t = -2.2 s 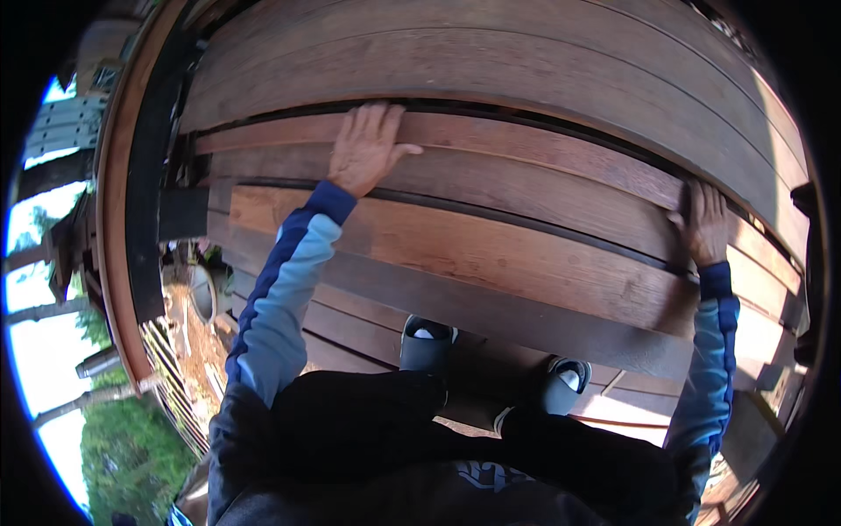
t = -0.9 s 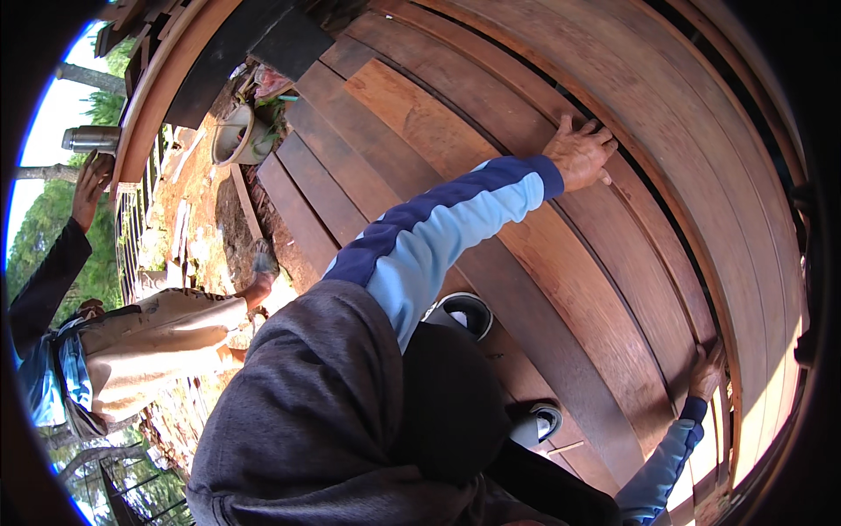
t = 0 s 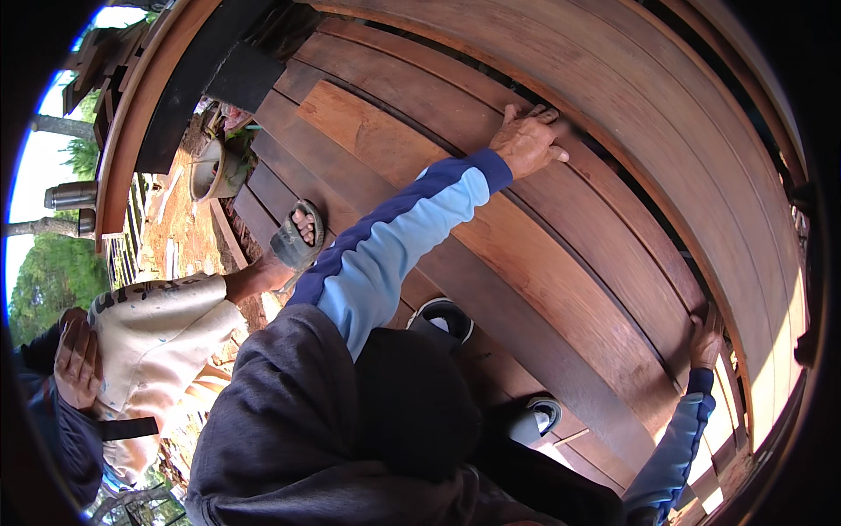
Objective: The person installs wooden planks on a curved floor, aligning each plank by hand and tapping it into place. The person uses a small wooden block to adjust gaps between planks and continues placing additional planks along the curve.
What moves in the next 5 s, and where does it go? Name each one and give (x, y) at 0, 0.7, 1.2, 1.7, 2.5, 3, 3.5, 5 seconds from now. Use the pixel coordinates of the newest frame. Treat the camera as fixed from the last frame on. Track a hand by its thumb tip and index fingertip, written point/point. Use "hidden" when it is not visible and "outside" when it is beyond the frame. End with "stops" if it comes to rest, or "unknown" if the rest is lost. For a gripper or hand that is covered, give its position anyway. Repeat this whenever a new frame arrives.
narrow reddish-brown wooden plank: (620, 197) (607, 201) (639, 233) (610, 197) (610, 259) (692, 328) (711, 369) (721, 389)
left hand: (566, 158)/(562, 127) (531, 135)/(537, 106) (518, 125)/(520, 95) (521, 124)/(518, 93) (440, 178)/(453, 149) (630, 372)/(626, 337) (717, 405)/(727, 381) (715, 390)/(709, 381)
right hand: (696, 316)/(713, 301) (680, 305)/(704, 288) (696, 329)/(710, 313) (552, 429)/(559, 433) (530, 467)/(533, 467) outside (725, 463)/(730, 456) (731, 445)/(735, 438)

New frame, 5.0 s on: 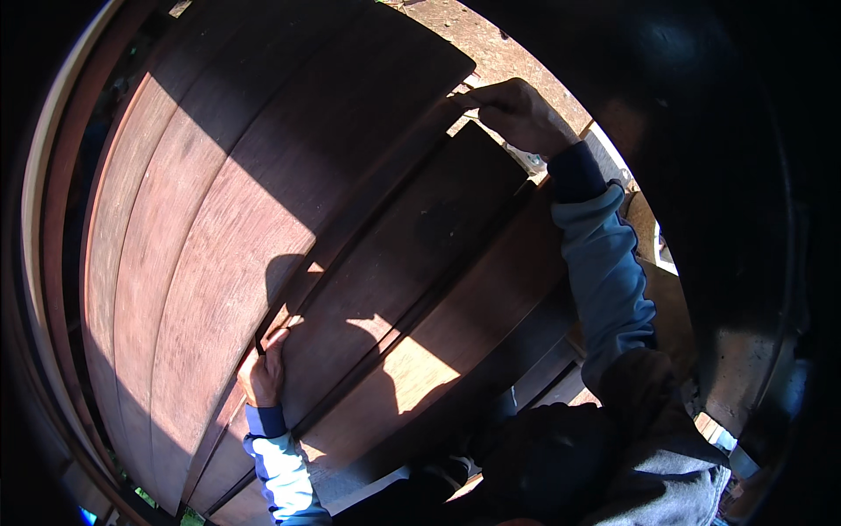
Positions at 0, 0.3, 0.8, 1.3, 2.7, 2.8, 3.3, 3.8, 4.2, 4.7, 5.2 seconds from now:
narrow reddish-brown wooden plank: (279, 318) (284, 312) (286, 310) (291, 307) (288, 315) (288, 315) (315, 310) (281, 309) (278, 317) (291, 314) (291, 298)
left hand: (283, 332)/(270, 356) (270, 333)/(258, 335) (274, 338)/(250, 325) (276, 336)/(252, 323) (287, 333)/(265, 329) (287, 331)/(265, 317) (293, 336)/(261, 316) (278, 328)/(252, 301) (281, 328)/(253, 305) (308, 326)/(260, 303) (302, 324)/(261, 313)
right hand: (470, 115)/(456, 98) (481, 125)/(459, 112) (483, 133)/(469, 115) (486, 123)/(468, 108) (476, 112)/(464, 101) (474, 109)/(463, 97) (516, 105)/(505, 101) (465, 130)/(464, 129) (468, 118)/(449, 109) (477, 126)/(446, 115) (460, 85)/(446, 84)

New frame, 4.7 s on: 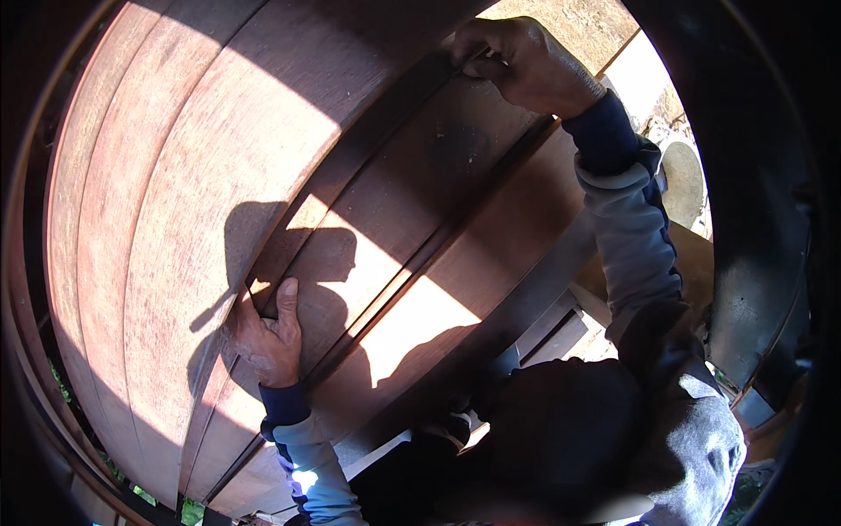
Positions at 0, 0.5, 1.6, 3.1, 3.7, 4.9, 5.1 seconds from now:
narrow reddish-brown wooden plank: (269, 274) (270, 257) (278, 254) (283, 243) (278, 250) (275, 259) (273, 260)
left hand: (290, 284)/(234, 265) (282, 285)/(236, 278) (278, 278)/(250, 282) (282, 273)/(245, 277) (281, 271)/(268, 295) (277, 274)/(259, 282) (276, 274)/(260, 280)
right hand: (477, 61)/(445, 47) (453, 26)/(438, 25) (434, 31)/(427, 27) (479, 67)/(446, 40) (472, 48)/(452, 40) (464, 41)/(459, 45) (480, 41)/(466, 45)

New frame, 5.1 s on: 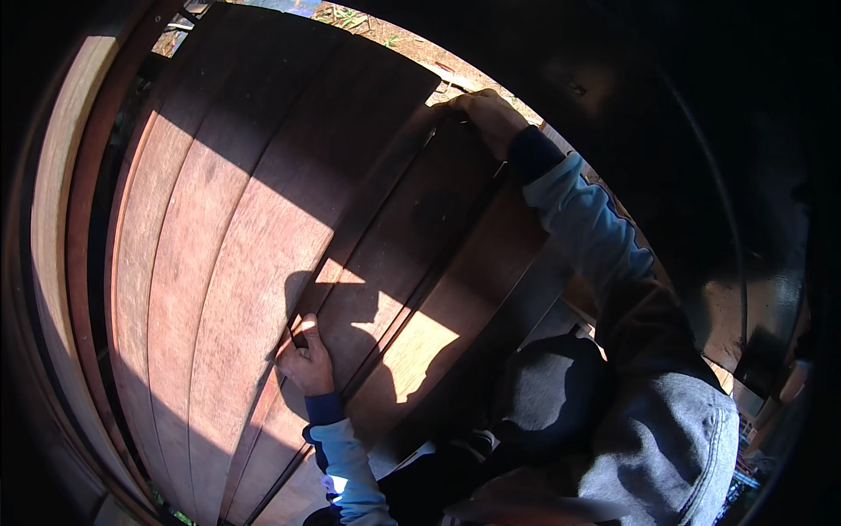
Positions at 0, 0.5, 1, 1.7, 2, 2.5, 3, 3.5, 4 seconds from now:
right hand: (450, 101)/(440, 105) (425, 104)/(429, 109) (427, 106)/(431, 111) (441, 102)/(437, 107) (461, 86)/(446, 92) (415, 47)/(411, 51) (409, 43)/(407, 44) (390, 57)/(389, 52) (478, 101)/(466, 108)

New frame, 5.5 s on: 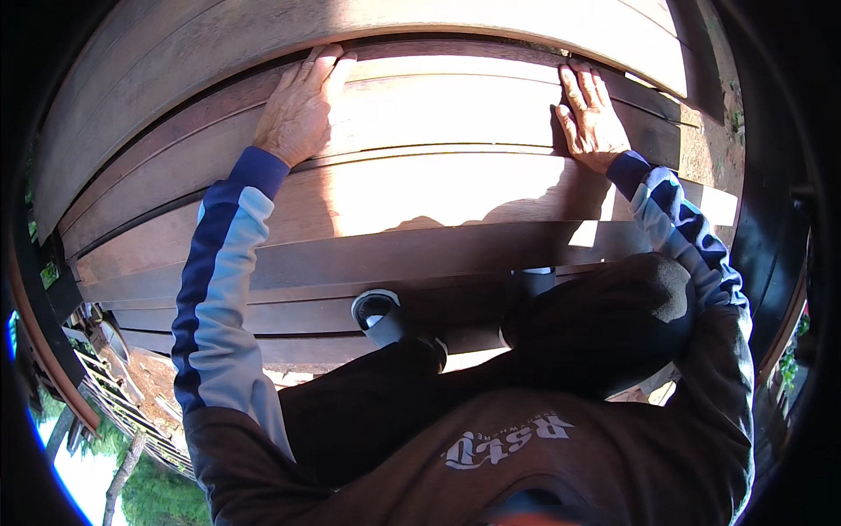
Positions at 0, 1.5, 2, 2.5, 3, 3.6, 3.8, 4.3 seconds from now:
narrow reddish-brown wooden plank: (263, 89) (308, 82) (304, 82) stops
left hand: (330, 119)/(347, 55) (273, 126)/(242, 79) (271, 126)/(242, 79) (269, 128)/(237, 79) stops
right hand: (559, 109)/(560, 73) (366, 121)/(387, 62) stops

